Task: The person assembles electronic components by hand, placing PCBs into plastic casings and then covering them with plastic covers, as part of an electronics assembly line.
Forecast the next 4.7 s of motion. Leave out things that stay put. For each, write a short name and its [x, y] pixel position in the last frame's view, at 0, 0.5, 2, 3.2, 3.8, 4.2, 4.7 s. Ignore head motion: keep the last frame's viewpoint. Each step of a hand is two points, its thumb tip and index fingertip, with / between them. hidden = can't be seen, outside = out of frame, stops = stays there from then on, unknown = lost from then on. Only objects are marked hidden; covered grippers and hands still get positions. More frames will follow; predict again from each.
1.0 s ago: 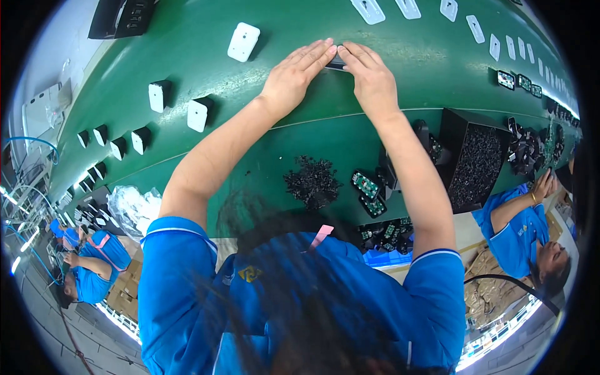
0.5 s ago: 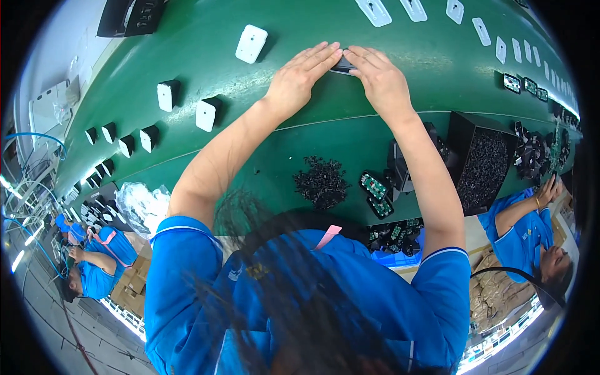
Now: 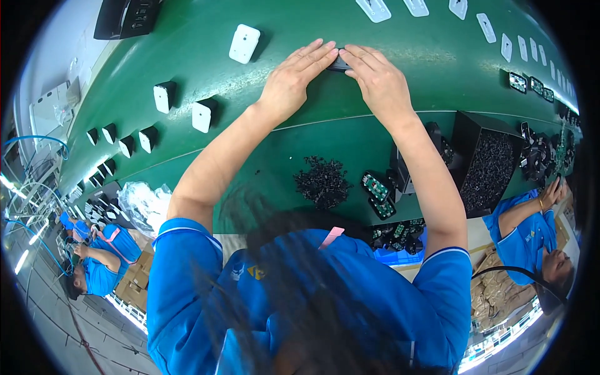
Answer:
black plastic casing with PCB: [340, 60] [334, 60] [293, 66] hidden [292, 66] stops
white plastic cover: hidden hidden [285, 54] [278, 72] stops
black plastic casing with PCB: [375, 186] [375, 186] [375, 186] [420, 65] [421, 56] [388, 45] [373, 48]
white plastic cover: [373, 7] [373, 7] hidden hidden [392, 35] [373, 44] hidden
right hand: [352, 69]/[344, 53] [346, 70]/[339, 54] [374, 187]/[374, 170] [422, 75]/[433, 62] [420, 68]/[430, 53] [397, 58]/[395, 36] [385, 57]/[376, 36]

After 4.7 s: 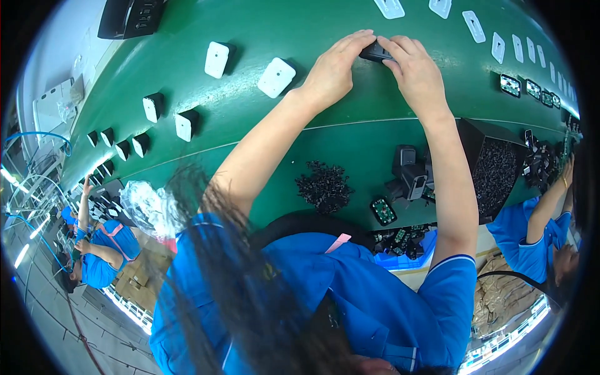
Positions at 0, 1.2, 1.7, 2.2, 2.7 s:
white plastic cover: hidden [359, 69] [345, 73] stops
black plastic casing with PCB: [434, 154] [434, 154] [412, 153] [423, 103] [443, 56]
left hand: [346, 58]/[373, 38] [346, 61]/[339, 58] [380, 14]/outside [382, 14]/outside [358, 14]/outside
right hand: [389, 61]/[380, 40] [457, 157]/[462, 146] [392, 162]/[417, 150] [426, 91]/[435, 89] [435, 64]/[454, 39]

